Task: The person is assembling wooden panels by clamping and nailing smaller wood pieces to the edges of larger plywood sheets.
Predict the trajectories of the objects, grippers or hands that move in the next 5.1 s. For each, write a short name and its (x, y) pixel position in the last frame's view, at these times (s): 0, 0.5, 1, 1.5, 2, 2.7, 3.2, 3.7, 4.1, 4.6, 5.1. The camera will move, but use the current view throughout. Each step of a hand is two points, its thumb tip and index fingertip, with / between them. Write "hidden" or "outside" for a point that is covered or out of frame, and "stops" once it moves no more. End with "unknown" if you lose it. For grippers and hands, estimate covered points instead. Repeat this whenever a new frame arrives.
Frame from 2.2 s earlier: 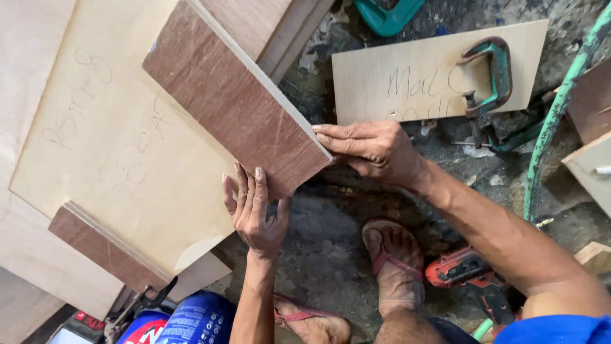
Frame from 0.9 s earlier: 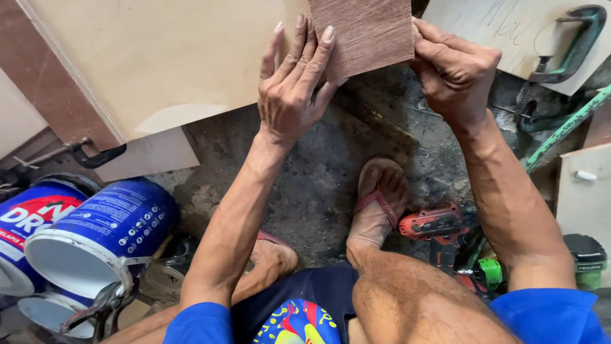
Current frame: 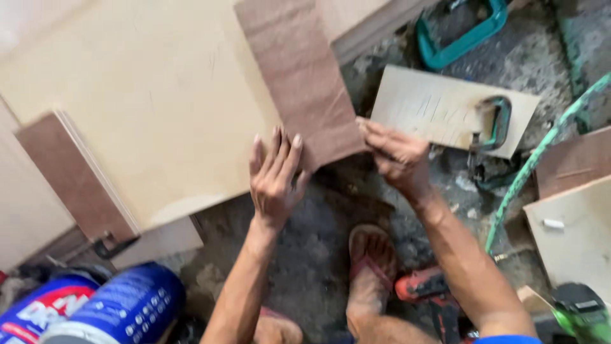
reddish-brown plywood block: (301, 81) (308, 77) (313, 93) (324, 130) (324, 139) (322, 135) (320, 139) (322, 142) (323, 140) (313, 136) (309, 128)
worn green C-clamp: (498, 122) (498, 122) (498, 122) (485, 139) (400, 195) (363, 192) (352, 186) (341, 178) (339, 170) (322, 177) (327, 167)
left hand: (312, 165)/(301, 140) (319, 165)/(306, 140) (313, 158)/(302, 135) (293, 146)/(299, 135) (290, 153)/(299, 138) (290, 156)/(299, 140) (286, 160)/(297, 139) (289, 159)/(299, 139) (293, 154)/(298, 137) (288, 158)/(295, 140) (339, 185)/(298, 140)
right hand: (368, 164)/(360, 134) (375, 146)/(365, 129) (465, 119)/(523, 105) (497, 160)/(501, 143) (416, 201)/(412, 188) (386, 185)/(366, 179) (367, 195)/(360, 171) (339, 175)/(345, 167) (329, 165)/(335, 158) (313, 166)/(318, 152) (311, 161)/(316, 145)

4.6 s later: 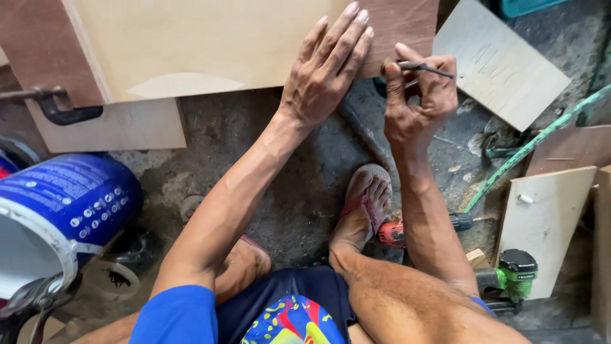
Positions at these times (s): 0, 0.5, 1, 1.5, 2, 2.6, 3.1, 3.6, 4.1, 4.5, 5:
reddish-brown plywood block: (399, 27) (398, 15) (399, 13) (398, 7) outside outside outside outside outside (403, 14) (394, 46)
worn green C-clamp: (393, 80) (415, 64) (413, 61) (417, 61) (410, 69) (401, 78) (422, 58) (429, 38) (459, 46) stops
left hand: (355, 48)/(372, 27) (406, 96)/(370, 31) (409, 82)/(374, 30) (403, 89)/(372, 33) (399, 93)/(369, 34) (399, 122)/(416, 39) (415, 106)/(423, 27) (421, 92)/(414, 51) (394, 112)/(419, 62) outside (429, 34)/outside
right hand: (391, 62)/(403, 46) (396, 52)/(408, 34) (397, 54)/(413, 47) (401, 47)/(404, 45) (373, 38)/(419, 54) (437, 45)/(394, 59) (432, 34)/(409, 33) (433, 33)/(438, 50) (473, 25)/(463, 11) (418, 84)/(417, 58) (394, 135)/(390, 119)

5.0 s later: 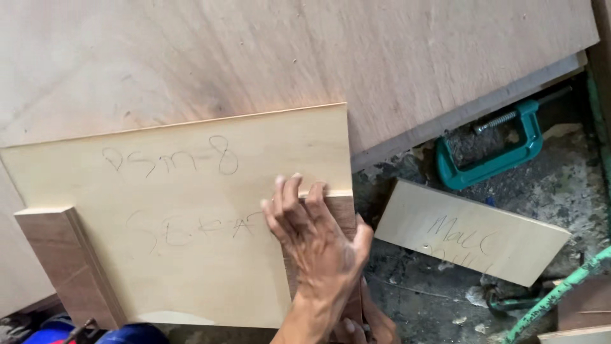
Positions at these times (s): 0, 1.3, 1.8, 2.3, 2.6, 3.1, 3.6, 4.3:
reddish-brown plywood block: (334, 229) (342, 222) (337, 212) (328, 272) (302, 266) (297, 264) (307, 263) hidden
plywood panel marked PSM-8: (191, 215) (175, 252) (176, 244) (125, 272) (97, 272) (112, 267) (115, 271) (188, 164)
narrow reddish-brown plywood block: (69, 268) (69, 268) (82, 280) outside outside outside outside (49, 281)
black C-clamp: (84, 332) (84, 332) outside outside outside outside outside outside
left hand: (359, 226)/(318, 185) (320, 246)/(308, 230) (271, 266)/(269, 235) outside outside outside outside/(186, 337) (222, 255)/(261, 234)
right hand: (355, 313)/(360, 276) (356, 263)/(372, 241) (360, 272)/(358, 237) outside outside outside outside (372, 231)/(367, 223)

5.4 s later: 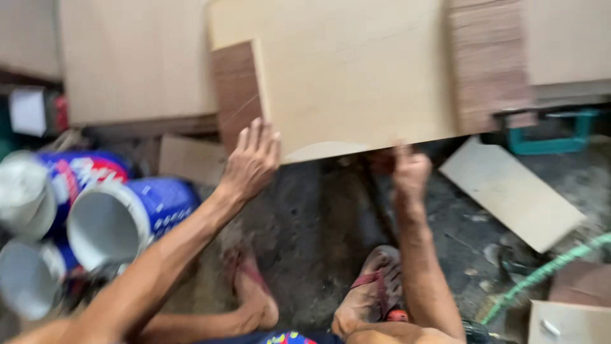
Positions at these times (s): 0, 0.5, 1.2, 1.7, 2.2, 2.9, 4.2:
reddish-brown plywood block: (489, 62) outside outside hidden hidden hidden hidden
plywood panel marked PSM-8: (348, 62) (377, 8) outside outside outside outside hidden
worn green C-clamp: (506, 117) (574, 42) hidden hidden hidden hidden hidden
narrow reddish-brown plywood block: (239, 94) (276, 44) hidden hidden (322, 10) hidden hidden
plywood panel marked PSM-7: hidden outside outside outside outside outside (278, 83)
left hand: (271, 151)/(276, 136) (286, 108)/(304, 68) (448, 168)/(471, 159) outside outside (548, 204)/(514, 206) (222, 79)/(205, 57)
right hand: (392, 136)/(379, 157) (451, 91)/(441, 86) outside outside outside outside (386, 148)/(380, 160)

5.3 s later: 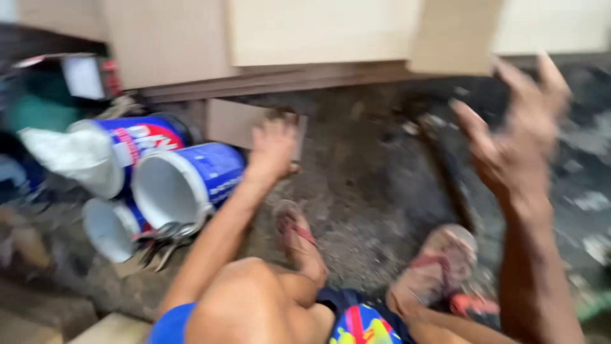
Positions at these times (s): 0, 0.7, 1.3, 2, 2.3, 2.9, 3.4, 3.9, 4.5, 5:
plywood panel marked PSM-7: (329, 29) (329, 29) (387, 7) (387, 35) (390, 66) (407, 96) stops
small pale plywood piece with handwriting: (456, 33) (456, 33) (456, 33) (456, 33) (456, 33) (518, 125) (512, 129) (512, 128) (522, 117) (527, 109)
small pale plywood piece with handwriting: (250, 127) (302, 17) (368, 89) stops
left hand: (299, 160)/(296, 118) (260, 88)/(355, 89) (431, 81)/(456, 18) (446, 90)/(455, 26) (451, 142)/(459, 73) (483, 139)/(494, 99) (479, 141)/(485, 102) (470, 138)/(486, 103) (477, 136)/(495, 99) (482, 135)/(500, 99)
right hand: (464, 103)/(504, 69) (483, 185)/(495, 174) outside (580, 66)/(571, 80) (563, 145)/(590, 127) (528, 147)/(558, 118) (530, 141)/(556, 123) (535, 144)/(554, 127) stops

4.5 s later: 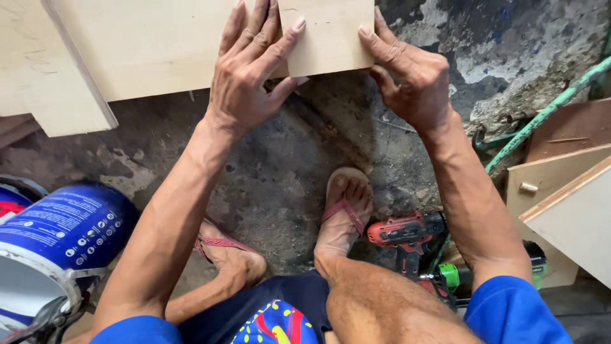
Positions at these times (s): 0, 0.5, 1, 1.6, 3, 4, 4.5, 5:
small pale plywood piece with handwriting: (327, 34) (328, 21) outside outside outside outside outside outside
left hand: (309, 70)/(297, 21) (310, 68)/(299, 19) (309, 68)/(307, 22) (309, 68)/(305, 20) (309, 70)/(308, 25) stops
right hand: (367, 56)/(367, 29) (365, 58)/(369, 30) (380, 55)/(371, 28) (380, 53)/(372, 30) (381, 54)/(373, 30) (381, 58)/(374, 33) stops

